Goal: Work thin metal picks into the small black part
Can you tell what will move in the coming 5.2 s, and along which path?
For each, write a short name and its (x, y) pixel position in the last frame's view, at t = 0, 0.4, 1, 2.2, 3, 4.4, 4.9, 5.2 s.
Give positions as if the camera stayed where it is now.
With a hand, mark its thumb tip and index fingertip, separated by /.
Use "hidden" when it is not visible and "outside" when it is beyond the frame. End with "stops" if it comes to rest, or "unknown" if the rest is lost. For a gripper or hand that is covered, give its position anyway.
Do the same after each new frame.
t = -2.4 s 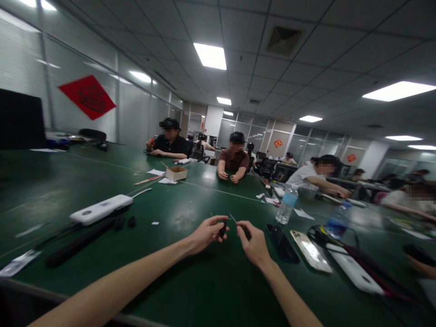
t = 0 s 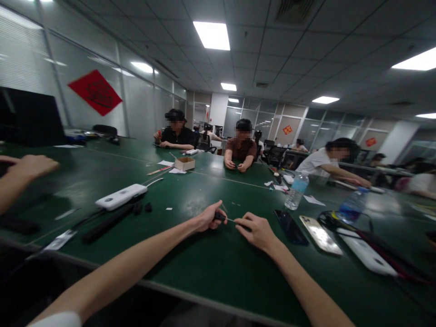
small black plastic part: (220, 215) (221, 219) (218, 217) (217, 214) (218, 214) (204, 195) (168, 197) (145, 198)
small black plastic part: (138, 208) (138, 208) (138, 208) (138, 208) (138, 208) (138, 208) (170, 208) (193, 208)
left hand: (222, 200)/(226, 220) (224, 203)/(226, 223) (222, 204)/(224, 223) (220, 201)/(226, 216) (223, 209)/(227, 214) (208, 198)/(207, 197) unknown

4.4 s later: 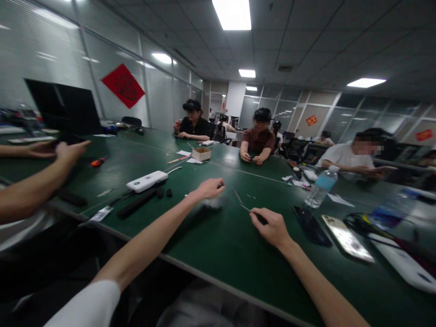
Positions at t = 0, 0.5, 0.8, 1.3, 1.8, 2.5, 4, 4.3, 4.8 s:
thin metal pick with black handle: (255, 214) (253, 214) (257, 214) (270, 208) (267, 214) (263, 213) (263, 213) (259, 214) (264, 213)
small black plastic part: (221, 185) (185, 185) (165, 184) stops
small black plastic part: (160, 193) (195, 195) (216, 197) (252, 200) (246, 205) (245, 206) (242, 202) (243, 202) (247, 202)
right hand: (253, 217)/(250, 213) (253, 217)/(249, 212) (256, 216)/(252, 212) (270, 210)/(266, 207) (267, 214)/(264, 212) (266, 215)/(264, 213) (263, 215)/(259, 213) (259, 215)/(256, 214) (265, 214)/(262, 215)

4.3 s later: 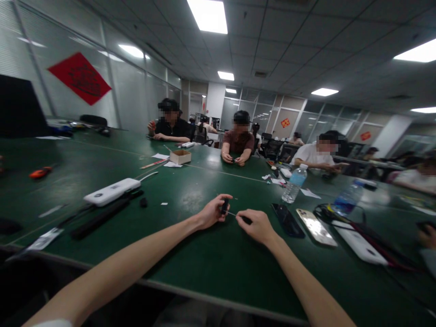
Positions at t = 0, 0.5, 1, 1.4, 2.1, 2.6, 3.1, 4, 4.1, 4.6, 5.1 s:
left hand: (225, 203)/(231, 198) (227, 204)/(231, 200) (226, 204)/(228, 203) (227, 204)/(229, 203) (227, 205)/(231, 205) (229, 211)/(231, 211) (225, 204)/(227, 205) (225, 203)/(230, 203) (226, 205)/(231, 204) (227, 212)/(232, 207) (227, 211)/(230, 207)
right hand: (240, 218)/(237, 217) (246, 216)/(244, 217) (243, 215)/(240, 215) (241, 209)/(237, 211) (245, 217)/(242, 216) (243, 220)/(243, 221) stops

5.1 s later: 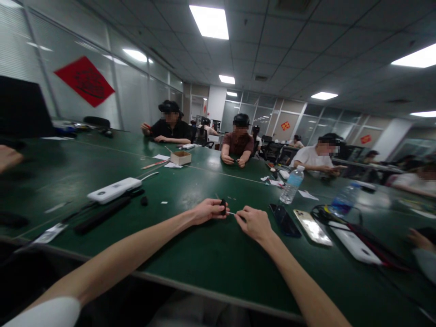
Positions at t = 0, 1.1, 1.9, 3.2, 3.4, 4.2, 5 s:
thin metal pick with black handle: (238, 215) (239, 212) (240, 213) (237, 217) (236, 217) (232, 212) (234, 205)
left hand: (224, 209)/(227, 206) (222, 199)/(224, 196) (224, 202)/(227, 198) (224, 210)/(228, 210) (224, 210)/(228, 209) (221, 201)/(223, 200) (226, 204)/(227, 203)
right hand: (237, 216)/(238, 218) (238, 211)/(237, 212) (240, 215)/(236, 213) (239, 220)/(235, 218) (238, 219)/(237, 219) (234, 214)/(232, 214) (237, 206)/(231, 207)

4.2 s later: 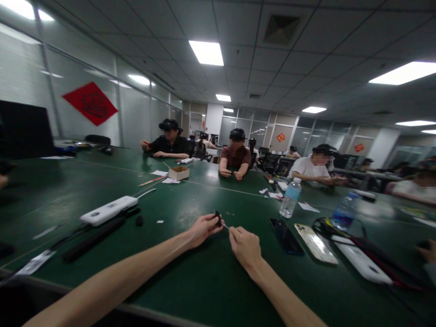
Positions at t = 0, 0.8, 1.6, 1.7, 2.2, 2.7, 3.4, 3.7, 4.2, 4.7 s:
thin metal pick with black handle: (230, 230) (232, 222) (241, 221) (242, 221) (240, 224) (231, 228) (235, 224) stops
small black plastic part: (219, 219) (223, 221) (196, 208) (193, 206) (205, 219) (220, 235) (216, 232) (224, 227) stops
right hand: (232, 232)/(230, 232) (234, 223)/(229, 224) (242, 220)/(239, 224) (242, 221)/(239, 224) (237, 224)/(238, 226) (227, 233)/(227, 233) (232, 226)/(231, 229) (230, 227)/(231, 228) stops

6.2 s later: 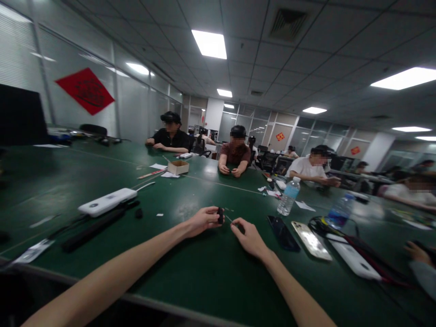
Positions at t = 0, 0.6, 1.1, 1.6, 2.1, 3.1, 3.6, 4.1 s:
thin metal pick with black handle: (236, 224) (235, 231) (232, 230) (238, 220) (231, 226) (228, 227) (227, 228) (227, 231)
small black plastic part: (221, 215) (220, 216) (219, 215) (220, 217) (214, 216) (212, 216) (212, 216) hidden
left hand: (221, 216)/(224, 211) (221, 219)/(224, 217) (219, 216)/(222, 215) (220, 215)/(224, 213) (217, 211)/(224, 213) (213, 207)/(219, 215) (214, 209)/(220, 218) unknown
right hand: (234, 225)/(232, 227) (234, 230)/(231, 234) (232, 228)/(229, 234) (238, 222)/(235, 222) (231, 228)/(229, 222) (228, 229)/(226, 224) (228, 230)/(225, 223) (227, 235)/(222, 229)

